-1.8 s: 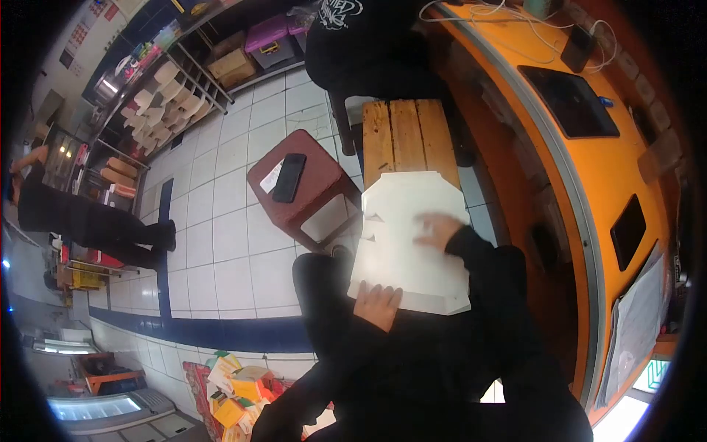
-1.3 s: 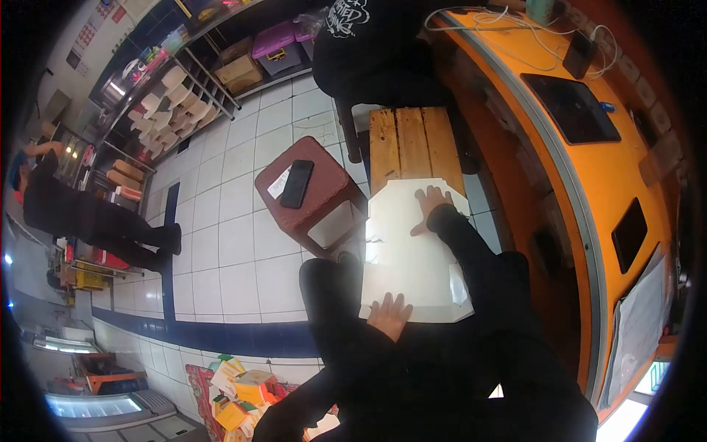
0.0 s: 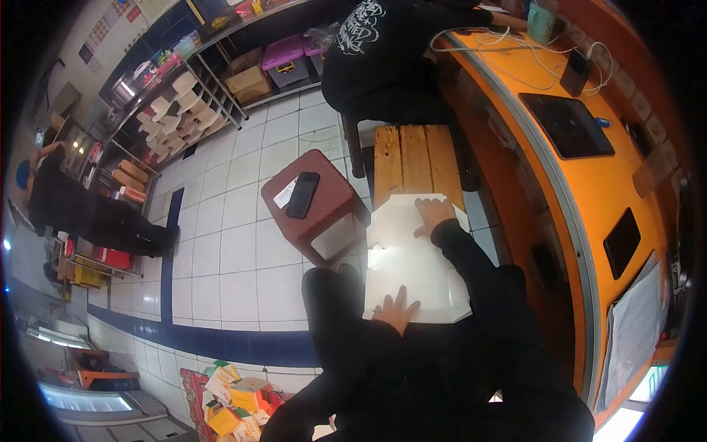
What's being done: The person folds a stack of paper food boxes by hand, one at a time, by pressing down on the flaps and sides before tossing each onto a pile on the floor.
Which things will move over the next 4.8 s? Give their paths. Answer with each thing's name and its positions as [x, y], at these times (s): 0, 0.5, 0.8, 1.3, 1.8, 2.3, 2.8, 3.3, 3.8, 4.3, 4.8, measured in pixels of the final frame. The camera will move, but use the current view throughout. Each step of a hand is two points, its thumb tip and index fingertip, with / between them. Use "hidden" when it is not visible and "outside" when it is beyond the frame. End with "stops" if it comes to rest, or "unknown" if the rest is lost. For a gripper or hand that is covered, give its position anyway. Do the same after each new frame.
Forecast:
white paper food box with printed outside: [416, 259] [417, 267] [416, 268] [415, 271] [416, 276] [415, 294] [421, 254] stops
left hand: [400, 315]/[416, 299] [430, 295]/[418, 258] [422, 287]/[413, 262] [430, 295]/[417, 257] [431, 298]/[416, 271] [428, 311]/[419, 286] [432, 280]/[417, 254] [390, 288]/[367, 272] [384, 287]/[374, 267] stops
right hand: [418, 233]/[422, 205] [424, 237]/[425, 231] [421, 273]/[421, 265] [425, 238]/[423, 237] [429, 247]/[427, 244] [431, 303]/[426, 296] [443, 245]/[447, 219] [456, 286]/[476, 269] [465, 283]/[472, 265] [467, 281]/[472, 268] [463, 282]/[471, 272]

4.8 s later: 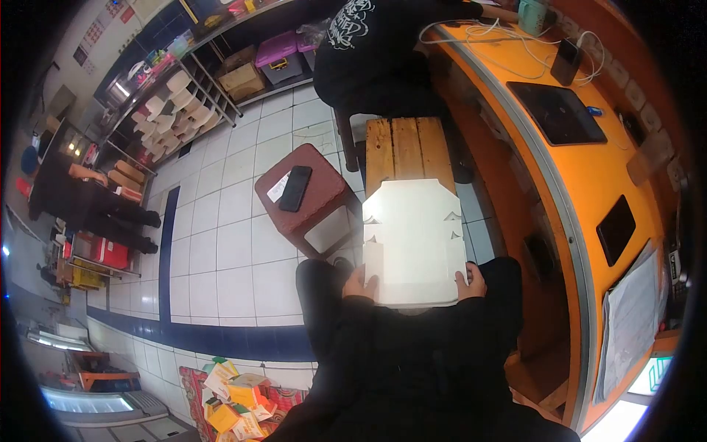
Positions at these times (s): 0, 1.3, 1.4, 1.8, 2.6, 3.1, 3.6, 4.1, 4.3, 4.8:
white paper food box with printed outside: [413, 242] [411, 240] [411, 242] [407, 239] [408, 238] [410, 241] [409, 244] [409, 240] [398, 237] [397, 230]
left hand: [374, 276]/[363, 262] [380, 275]/[369, 264] [381, 276]/[368, 263] [379, 279]/[367, 261] [375, 283]/[366, 260] [375, 287]/[379, 257] [379, 274]/[378, 255] [433, 256]/[429, 254] [425, 251]/[423, 250] [434, 253]/[431, 244]
right hand: [456, 272]/[464, 262] [455, 274]/[464, 260] [455, 275]/[463, 259] [453, 276]/[458, 258] [450, 279]/[450, 258] [451, 280]/[445, 260] [449, 280]/[438, 262] [448, 285]/[440, 266] [445, 286]/[453, 263] [456, 273]/[457, 271]

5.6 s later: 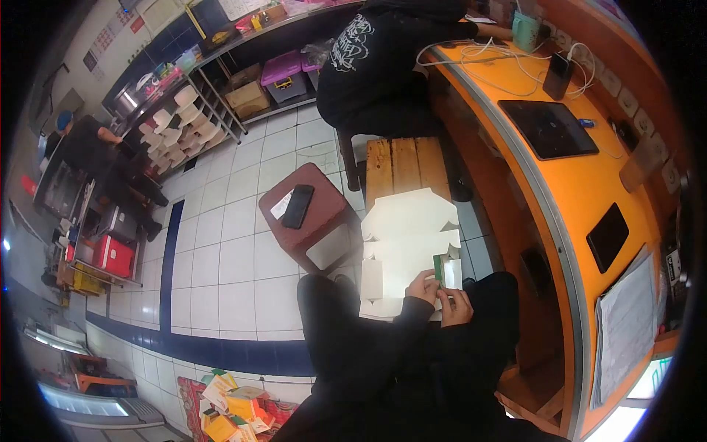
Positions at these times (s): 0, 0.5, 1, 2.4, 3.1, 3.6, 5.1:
white paper food box with printed outside: [409, 252] [413, 253] [388, 258] [397, 248] [392, 258] [403, 261] [397, 271]
left hand: [437, 279]/[434, 269] [418, 282]/[417, 262] [369, 286]/[377, 278] [397, 278]/[393, 277] [369, 280]/[364, 276] [384, 283]/[376, 278] [424, 275]/[423, 275]
right hand: [441, 290]/[444, 288] [445, 289]/[450, 287] [447, 288]/[448, 281] [410, 299]/[416, 296] [390, 301]/[393, 298] [388, 294]/[389, 283] [434, 275]/[443, 277]

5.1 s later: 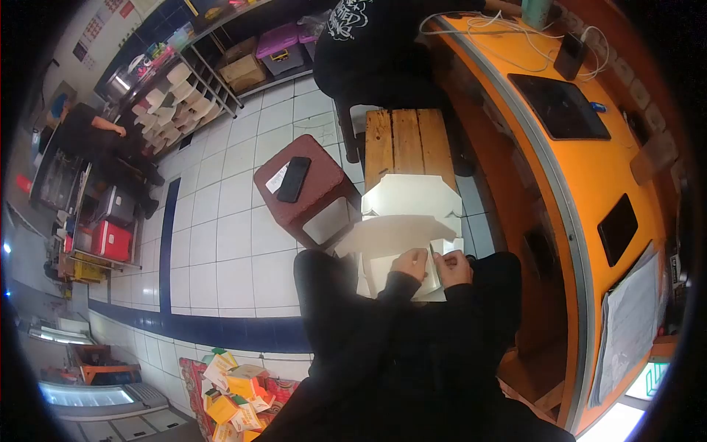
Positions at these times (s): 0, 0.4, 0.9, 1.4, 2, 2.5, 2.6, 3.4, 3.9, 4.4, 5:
white paper food box with printed outside: [398, 254] [398, 261] [191, 343] [233, 402] stops
white paper food box with printed outside: [411, 197] [411, 197] [411, 197] [411, 236] [410, 228] [411, 228] [412, 230] [403, 233] [407, 231] [412, 234] [388, 237]
left hand: [425, 253]/[424, 253] [379, 300]/[376, 292] [224, 356]/[211, 360] [327, 273]/[316, 262] [370, 263]/[363, 254] [378, 271]/[371, 255] [381, 277]/[381, 254] [429, 250]/[425, 253] [438, 256]/[435, 255] [422, 263]/[424, 246] [384, 259]/[385, 252]
right hand: [436, 254]/[445, 255] [430, 292]/[434, 283] [453, 259]/[469, 240] [458, 259]/[466, 261] [463, 248]/[467, 238] [452, 256]/[459, 246] [432, 273]/[441, 247] [450, 276]/[459, 253] [440, 276]/[444, 269] [449, 268]/[453, 262] [448, 270]/[451, 261]

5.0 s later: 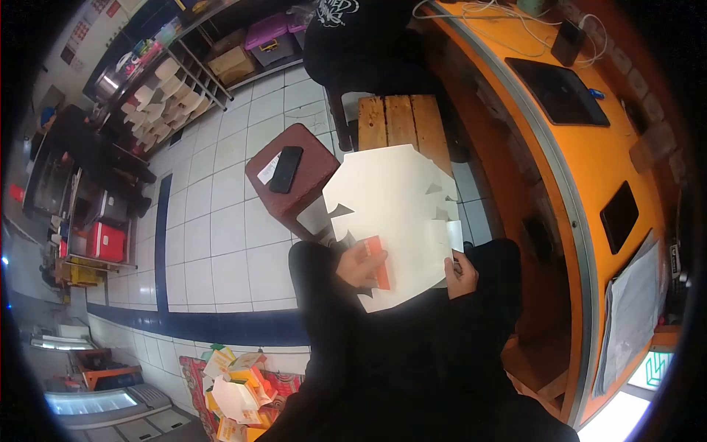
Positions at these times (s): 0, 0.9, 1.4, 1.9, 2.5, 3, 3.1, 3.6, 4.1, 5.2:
white paper food box with printed outside: [387, 225] [393, 216] [392, 225] [407, 238] [403, 233] [395, 234] [395, 234] [391, 235] [304, 232] hidden
white paper food box with printed outside: [446, 199] [446, 199] [446, 199] [446, 199] [446, 199] [446, 199] [446, 199] [446, 199] [446, 199] [398, 227]
left hand: [382, 249]/[382, 241] [400, 248]/[393, 240] [350, 230]/[354, 233] [381, 254]/[376, 254] [371, 248]/[363, 256] [426, 241]/[423, 252] [424, 239]/[425, 249] [397, 265]/[391, 254] [316, 285]/[313, 289] [368, 252]/[353, 241]
right hand: [447, 258]/[449, 248] [410, 274]/[417, 275] [394, 278]/[399, 273] [389, 270]/[390, 261] [444, 204]/[449, 201] [434, 224]/[437, 230] [432, 227]/[436, 231] [428, 253]/[429, 236] [425, 257]/[430, 225] [461, 241]/[466, 244]

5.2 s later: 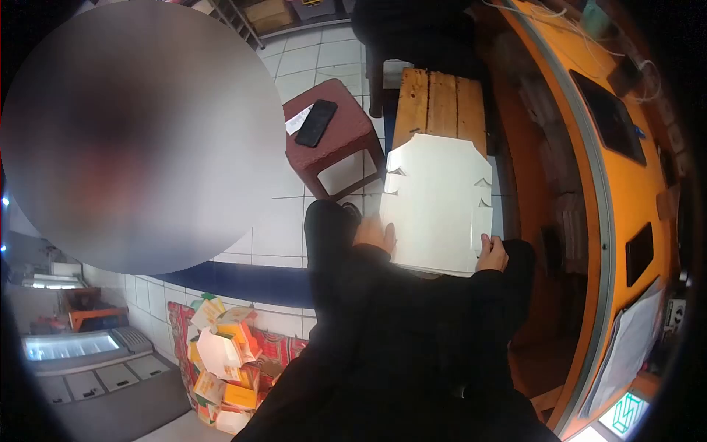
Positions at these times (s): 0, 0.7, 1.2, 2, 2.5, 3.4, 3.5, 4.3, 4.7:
white paper food box with printed outside: [435, 206] [435, 201] [433, 204] [435, 194] [434, 202] [426, 184] [436, 219] [409, 212] [398, 192]
left hand: [391, 224]/[377, 210] [397, 232]/[390, 217] [423, 230]/[422, 215] [459, 232]/[459, 226] [429, 217]/[428, 201] [416, 233]/[421, 231] [440, 262]/[448, 243] [408, 322]/[432, 296] [398, 224]/[398, 216]
right hand: [486, 234]/[488, 238] [488, 231]/[489, 228] [465, 252]/[465, 228] [466, 250]/[471, 243] [470, 246]/[473, 241] [432, 225]/[439, 223] [387, 246]/[397, 235] [330, 350]/[324, 324] [418, 287]/[416, 269]

